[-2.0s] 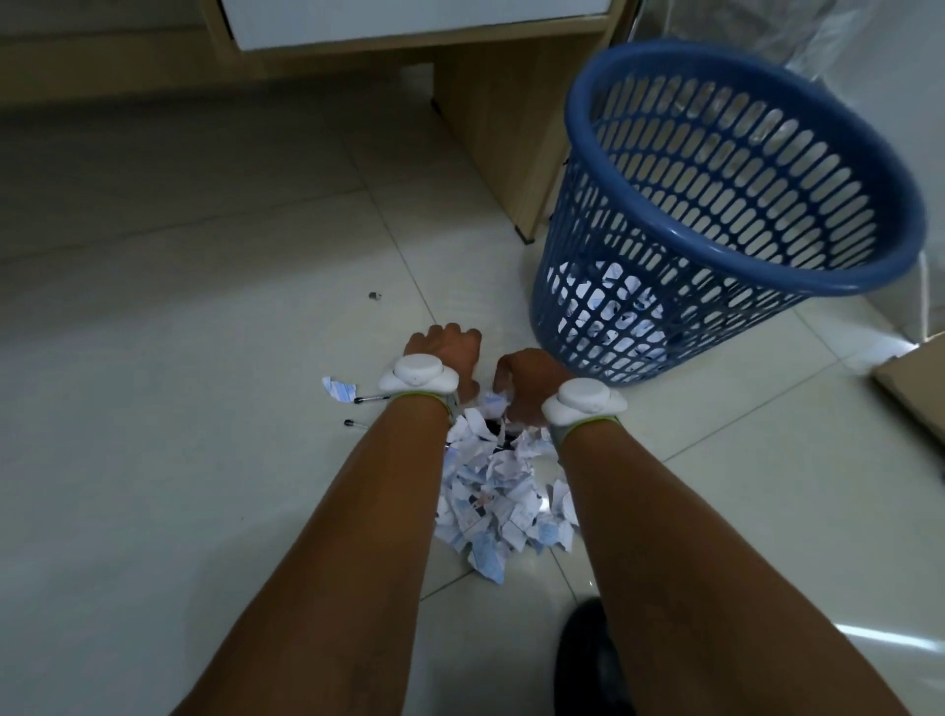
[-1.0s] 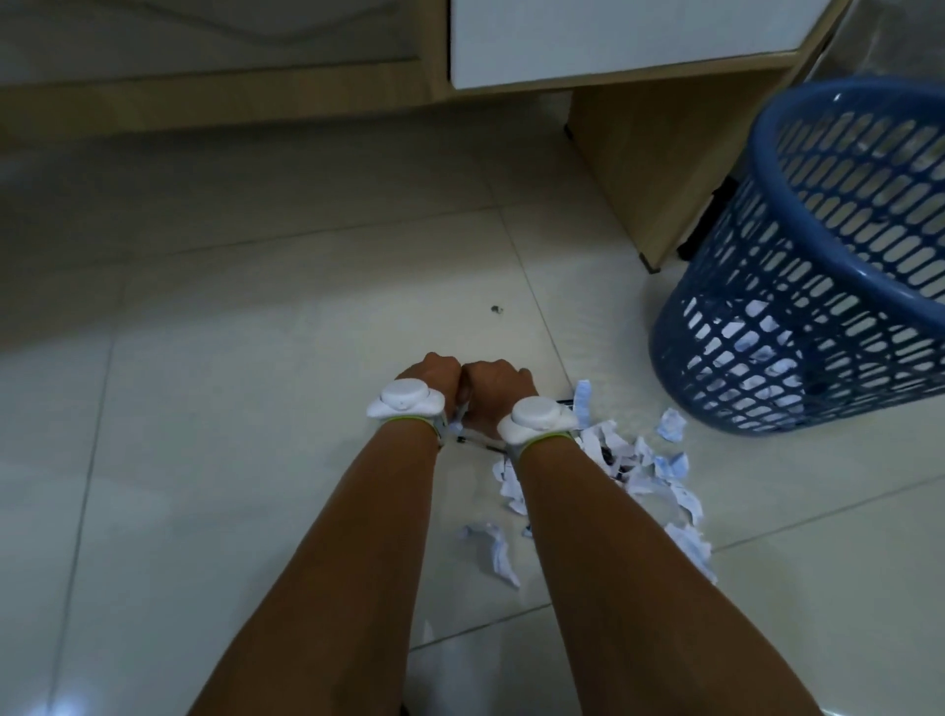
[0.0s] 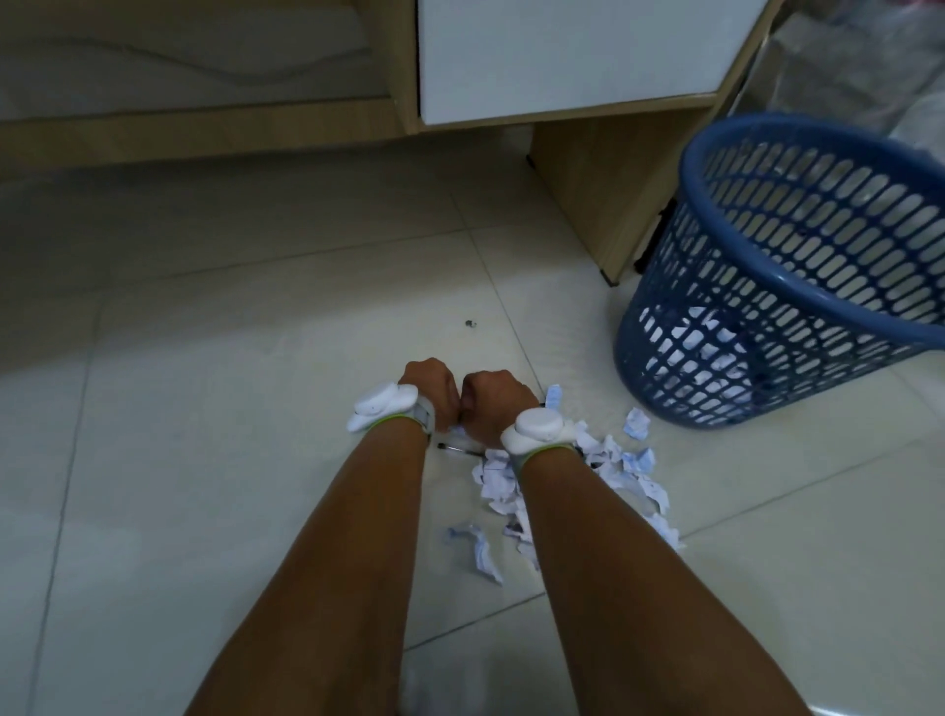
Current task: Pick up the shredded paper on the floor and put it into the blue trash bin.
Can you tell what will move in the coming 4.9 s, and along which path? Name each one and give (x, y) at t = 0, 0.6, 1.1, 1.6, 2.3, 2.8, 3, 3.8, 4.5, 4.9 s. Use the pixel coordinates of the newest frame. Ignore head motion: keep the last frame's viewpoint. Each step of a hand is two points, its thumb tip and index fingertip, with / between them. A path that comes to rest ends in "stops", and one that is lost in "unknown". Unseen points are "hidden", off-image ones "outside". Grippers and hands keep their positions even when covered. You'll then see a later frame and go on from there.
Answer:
handful of shredded white paper: (628, 472) (628, 472) (652, 518) (643, 510) (640, 490) (625, 511) (615, 510) (633, 481) (651, 442) (619, 408)
left hand: (452, 410)/(449, 404) (606, 451)/(602, 444) (618, 541)/(646, 431) (627, 491)/(659, 417) (629, 498)/(666, 431) (589, 553)/(642, 438) (595, 505)/(634, 435) (615, 490)/(631, 447) (635, 431)/(632, 432) (601, 402)/(604, 406)
right hand: (457, 418)/(470, 405) (613, 470)/(620, 462) (669, 573)/(670, 439) (665, 493)/(667, 421) (634, 510)/(642, 434) (613, 573)/(651, 443) (597, 567)/(645, 445) (611, 499)/(632, 459) (637, 458)/(642, 451) (603, 441)/(613, 427)

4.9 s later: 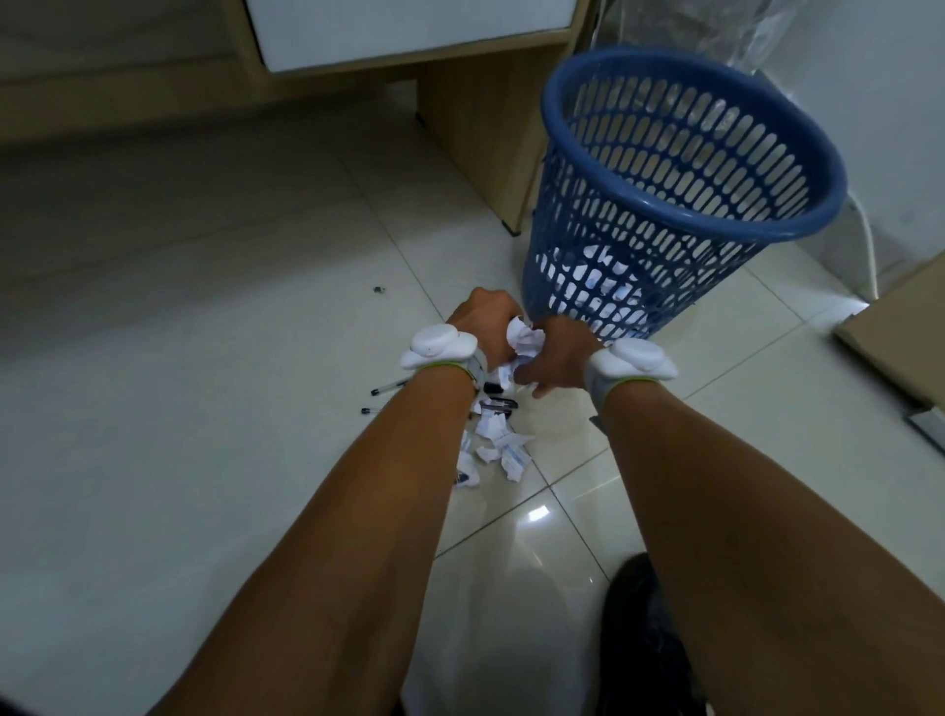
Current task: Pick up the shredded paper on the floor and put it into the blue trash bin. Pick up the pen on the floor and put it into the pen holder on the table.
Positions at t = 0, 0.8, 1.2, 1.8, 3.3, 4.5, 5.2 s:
handful of shredded white paper: (521, 343) (480, 272) (487, 208) (528, 112) (599, 285) stops
left hand: (506, 341)/(508, 344) (491, 279)/(473, 282) (502, 215)/(497, 207) (553, 81)/(553, 81) (675, 123)/(693, 105) (460, 262)/(476, 262) (468, 398)/(424, 352)
right hand: (513, 377)/(522, 364) (469, 316)/(482, 305) (506, 241)/(509, 240) (554, 115)/(545, 119) (684, 154)/(711, 101) (470, 272)/(457, 244) (469, 369)/(472, 343)

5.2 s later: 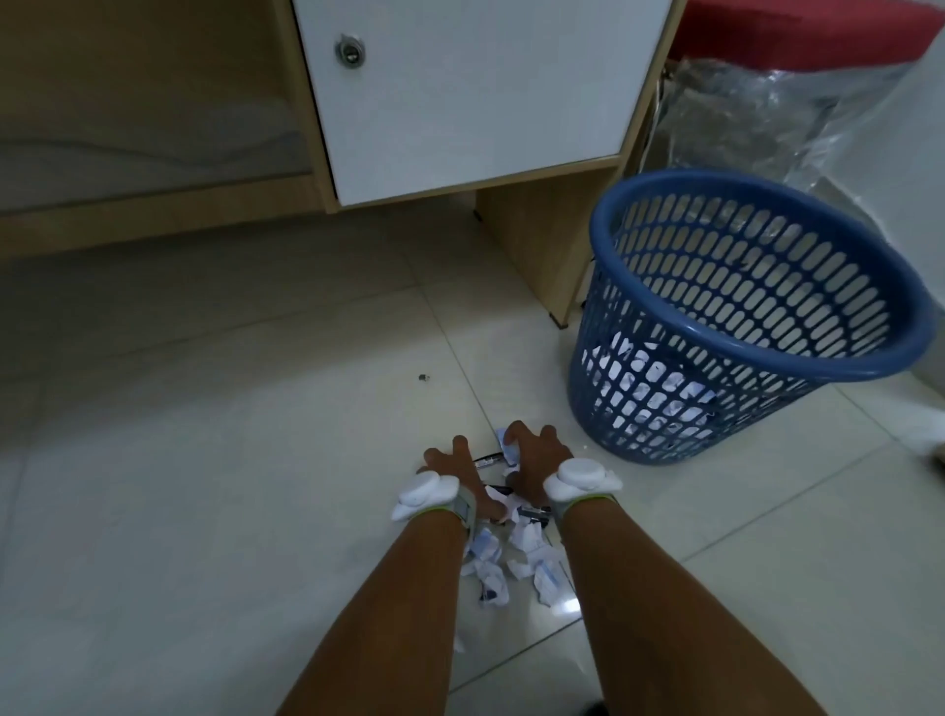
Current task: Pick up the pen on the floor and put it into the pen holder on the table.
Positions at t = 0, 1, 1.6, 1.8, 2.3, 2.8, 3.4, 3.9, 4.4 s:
clump of shredded white paper: (514, 549) (503, 549) (495, 567) (492, 564) (491, 558) (486, 566) (470, 576) (451, 577) (457, 590)
left hand: (502, 504)/(460, 448) (480, 475)/(488, 471) (488, 535)/(472, 514) (465, 547)/(453, 495) (452, 537)/(461, 496) (470, 524)/(465, 519) (447, 545)/(443, 544) (450, 600)/(428, 499) (430, 607)/(436, 507)
right hand: (505, 472)/(510, 442) (534, 460)/(536, 458) (530, 555)/(529, 524) (540, 575)/(523, 517) (532, 591)/(526, 524) (528, 556)/(533, 541) (493, 567)/(500, 558) (457, 581)/(469, 528) (484, 620)/(479, 546)

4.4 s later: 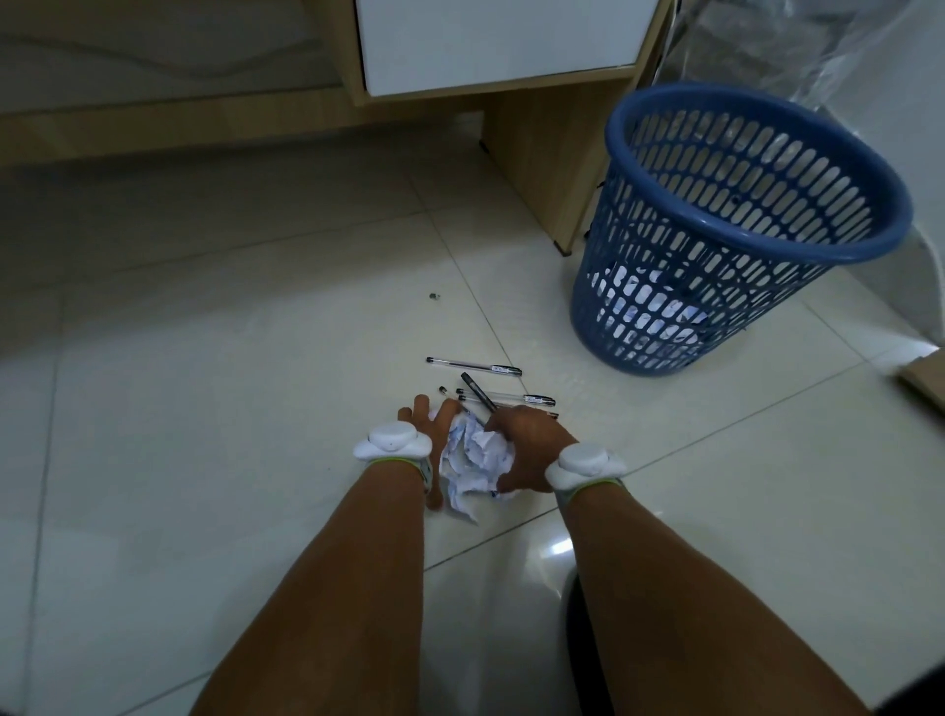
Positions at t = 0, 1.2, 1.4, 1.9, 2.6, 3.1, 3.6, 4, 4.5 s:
clump of shredded white paper: (474, 461) (480, 470) (480, 470) (479, 476) (479, 474) (481, 481) (478, 487) (474, 484) (463, 482)
black pen: (480, 393) (480, 393) (476, 412) (467, 412) stops
left hand: (447, 484)/(450, 404) (461, 483)/(459, 406) (458, 486)/(457, 403) (442, 495)/(451, 419) (449, 481)/(436, 420) (469, 493)/(449, 433) (448, 506)/(457, 421) (444, 484)/(465, 420) (452, 509)/(450, 426)
right hand: (496, 490)/(491, 434) (516, 448)/(492, 450) (516, 444)/(499, 429) (494, 533)/(486, 432) (480, 502)/(493, 443) (477, 530)/(491, 451) (494, 553)/(496, 437) (487, 536)/(484, 435) (458, 536)/(476, 433)

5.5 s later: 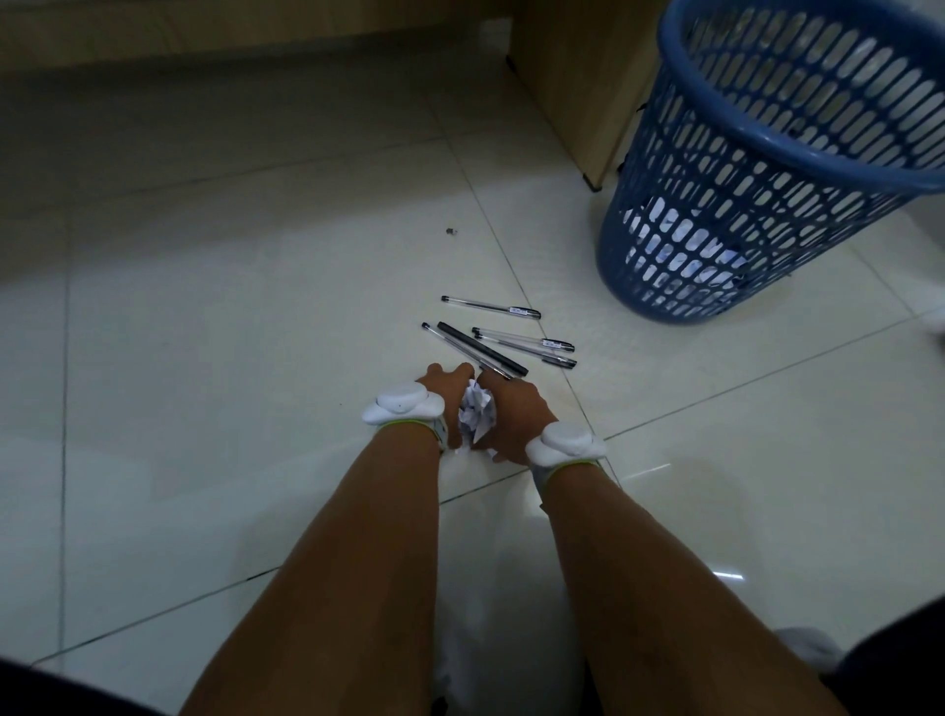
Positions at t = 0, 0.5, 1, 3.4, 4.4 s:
clump of shredded white paper: (477, 410) (473, 403) (465, 391) (711, 152) (684, 235)
left hand: (460, 429)/(468, 385) (455, 419)/(456, 405) (449, 410)/(451, 401) (810, 76)/outside (808, 24)/outside
right hand: (474, 438)/(476, 400) (481, 423)/(480, 412) (476, 415)/(472, 399) (823, 89)/(831, 2) (827, 80)/outside

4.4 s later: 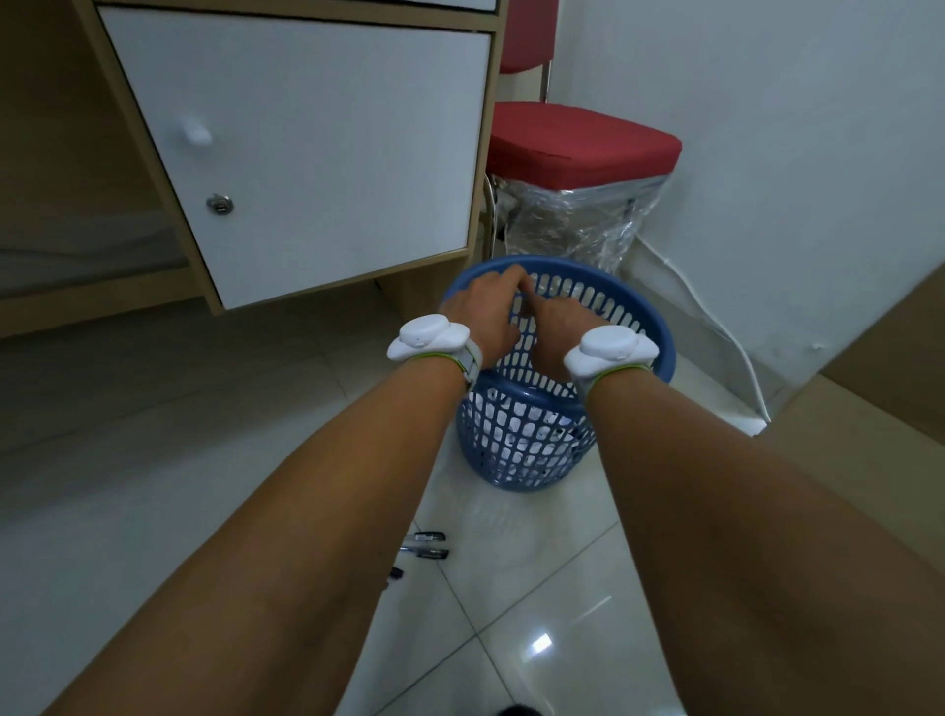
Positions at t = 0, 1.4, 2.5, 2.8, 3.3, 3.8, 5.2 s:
bunch of clear pens: (424, 545) (424, 545) (391, 556) (386, 554) (382, 516) (344, 515) (362, 525)
black pen: (396, 573) (396, 573) (387, 566) (383, 563) (374, 568) (363, 569) (371, 558)
left hand: (514, 323)/(528, 287) (334, 585)/(347, 490) (364, 568)/(352, 545) (362, 553)/(360, 545) (362, 529)/(345, 516) (306, 544)/(303, 543) (330, 543)/(325, 541)
right hand: (542, 346)/(519, 290) (377, 582)/(383, 486) (397, 575)/(386, 553) (397, 565)/(389, 556) (394, 558)/(397, 505) (395, 568)/(391, 561) (383, 536)/(393, 563)

